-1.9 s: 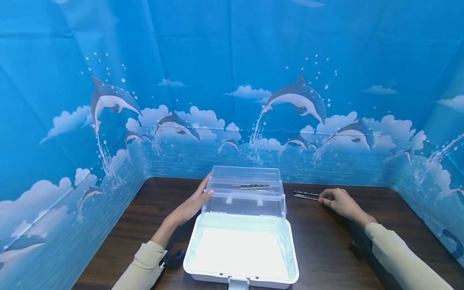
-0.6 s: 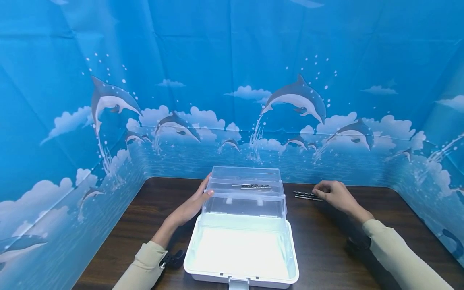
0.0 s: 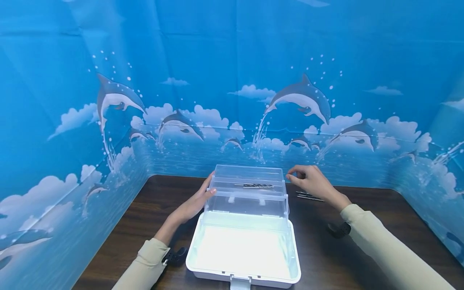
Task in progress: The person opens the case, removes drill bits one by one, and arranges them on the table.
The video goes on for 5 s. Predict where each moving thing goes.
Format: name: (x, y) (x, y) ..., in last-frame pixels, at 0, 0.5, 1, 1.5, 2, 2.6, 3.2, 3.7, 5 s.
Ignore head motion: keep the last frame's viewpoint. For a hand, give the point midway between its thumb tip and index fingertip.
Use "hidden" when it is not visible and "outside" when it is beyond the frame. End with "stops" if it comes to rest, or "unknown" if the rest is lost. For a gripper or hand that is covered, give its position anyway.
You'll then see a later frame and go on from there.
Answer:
thin metal drill bit: (257, 187) (257, 187) (257, 187) (258, 186) (259, 187) (259, 186) (265, 184) (276, 181) (310, 197)
right hand: (281, 177) (265, 185) (265, 190) (266, 191) (266, 191) (268, 190) (272, 186) (286, 185) (317, 202)

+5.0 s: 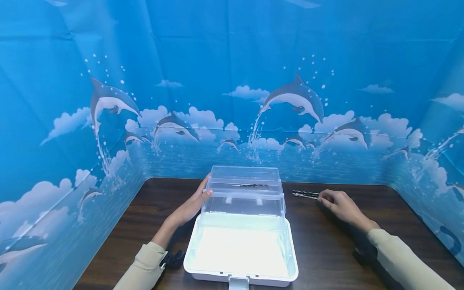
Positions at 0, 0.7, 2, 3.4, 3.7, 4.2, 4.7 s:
right hand: (313, 200) (314, 201) (300, 185) (249, 189) (250, 190) (261, 188) (262, 189)

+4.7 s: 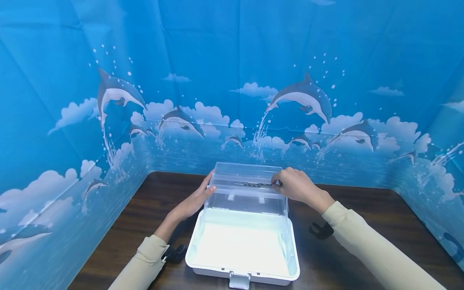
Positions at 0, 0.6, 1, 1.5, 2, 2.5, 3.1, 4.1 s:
dark twist drill bit: (258, 184) (259, 185) (259, 184) (272, 178) (291, 176) (307, 184) (308, 195) (309, 196)
right hand: (266, 188) (266, 188) (268, 186) (276, 181) (296, 181) (313, 189) (314, 202) (313, 203)

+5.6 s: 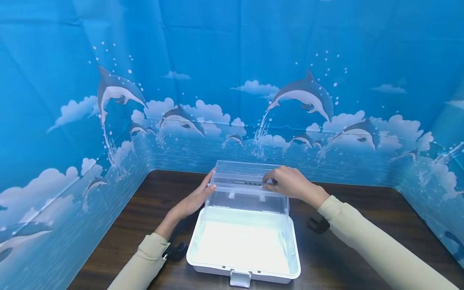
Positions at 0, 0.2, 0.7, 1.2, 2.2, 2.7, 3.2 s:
dark twist drill bit: (249, 183) (249, 183) (249, 183) (250, 182) (296, 178) (310, 191) (310, 191)
right hand: (257, 188) (254, 187) (253, 187) (255, 187) (302, 183) (314, 202) (317, 203)

